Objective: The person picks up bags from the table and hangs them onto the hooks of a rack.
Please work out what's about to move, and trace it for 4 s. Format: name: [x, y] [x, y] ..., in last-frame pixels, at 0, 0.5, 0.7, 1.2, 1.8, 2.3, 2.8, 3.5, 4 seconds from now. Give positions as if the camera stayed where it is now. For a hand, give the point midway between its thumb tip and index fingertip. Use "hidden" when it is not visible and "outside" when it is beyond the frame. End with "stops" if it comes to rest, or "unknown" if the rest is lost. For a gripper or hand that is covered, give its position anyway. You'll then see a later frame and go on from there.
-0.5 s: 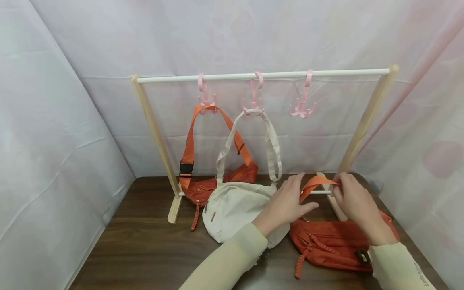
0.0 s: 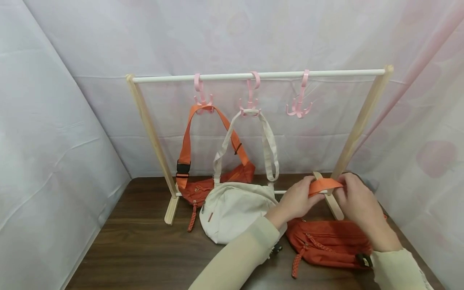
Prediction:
orange waist bag: [331, 242] [335, 242] [338, 241] [342, 242] [338, 239] [327, 237] [320, 231] [301, 216] [296, 207]
left hand: [321, 187] [334, 187] [339, 185] [344, 179] [339, 165] [325, 157] [315, 150] [299, 132] [288, 121]
right hand: [340, 186] [353, 177] [359, 175] [371, 167] [368, 161] [352, 156] [339, 149] [321, 137] [313, 128]

